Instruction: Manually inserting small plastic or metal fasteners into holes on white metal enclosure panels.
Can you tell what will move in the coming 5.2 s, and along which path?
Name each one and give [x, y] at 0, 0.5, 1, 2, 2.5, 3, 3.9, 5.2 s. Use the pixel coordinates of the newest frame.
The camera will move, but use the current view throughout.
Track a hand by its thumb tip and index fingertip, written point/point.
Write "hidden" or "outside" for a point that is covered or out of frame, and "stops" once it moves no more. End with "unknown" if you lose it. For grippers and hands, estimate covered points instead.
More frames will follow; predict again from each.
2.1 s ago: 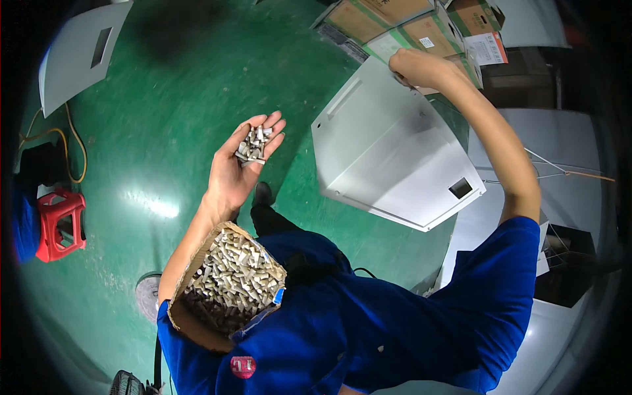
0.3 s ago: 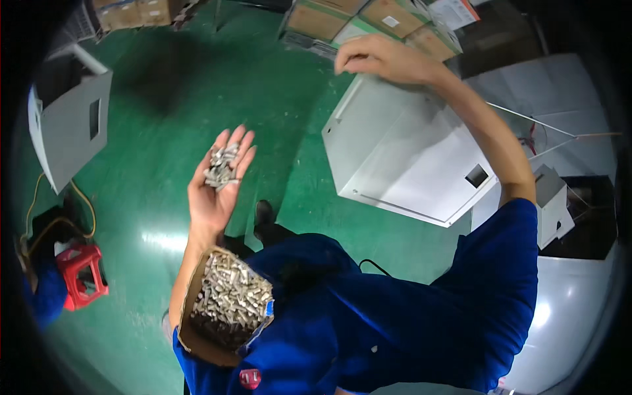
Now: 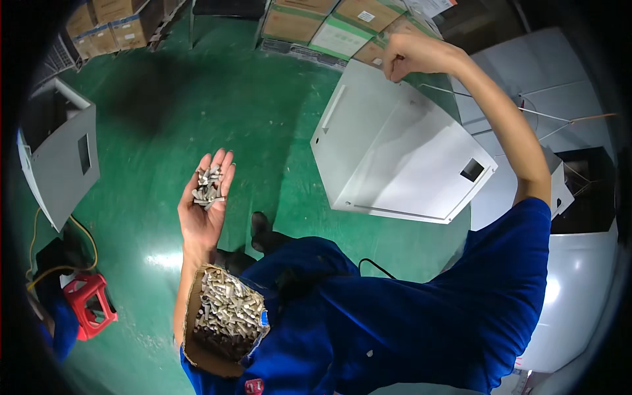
handful of small white fasteners: [207, 187] [210, 192] [209, 195] [172, 244] [157, 270] [137, 276] [123, 293] [143, 284]
small cardboard box of fasteners: [225, 318] [222, 315] [204, 294] [179, 316] [203, 374] [201, 374] [193, 375] [205, 375]
left hand: [193, 175]/[209, 154] [199, 179]/[213, 158] [200, 181]/[212, 161] [178, 214]/[177, 197] [150, 263]/[148, 252] [126, 274]/[121, 261] [116, 294]/[110, 284] [131, 278]/[131, 265]
right hand: [397, 73]/[402, 70] [395, 88]/[396, 90] [398, 119]/[397, 111] [198, 220]/[189, 191] [152, 270]/[146, 269] [123, 186]/[124, 183] [123, 188]/[126, 187] [136, 280]/[137, 276]

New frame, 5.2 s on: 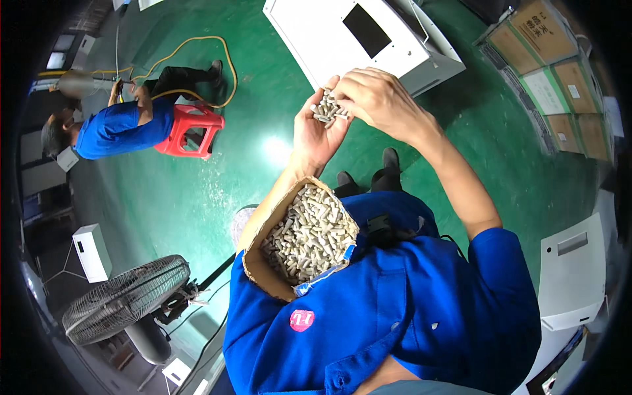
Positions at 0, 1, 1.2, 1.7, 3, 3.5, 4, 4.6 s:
handful of small white fasteners: [329, 108] [334, 107] [336, 107] [340, 104] [327, 80] [349, 88] [355, 101] [368, 110]
small cardboard box of fasteners: [301, 238] [291, 236] [288, 235] [305, 236] [295, 218] [307, 232] [315, 243] [321, 242]
right hand: [345, 98]/[352, 96] [451, 88]/[453, 86] [454, 84]/[455, 83] [486, 84]/[486, 85] [307, 89]/[305, 81] [335, 222]/[334, 216] [376, 14]/[375, 7] [418, 72]/[420, 66]

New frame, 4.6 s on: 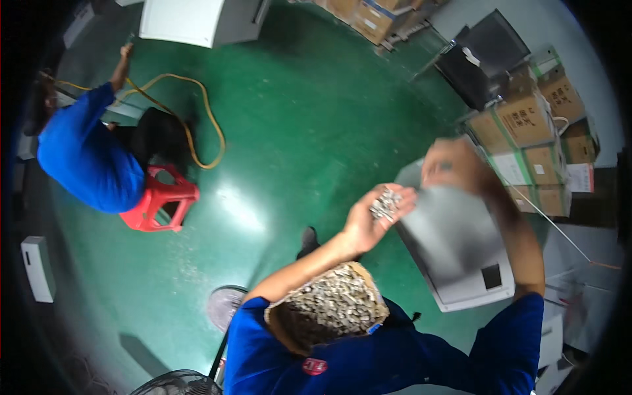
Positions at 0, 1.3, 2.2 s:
handful of small white fasteners: [385, 203] [470, 346] hidden
small cardboard box of fasteners: [326, 307] [390, 347] [467, 362]
left hand: [383, 188]/[399, 188] [480, 343]/[474, 347] [525, 390]/[520, 390]
right hand: [430, 179]/[432, 175] [417, 365]/[393, 334] [476, 377]/[465, 361]

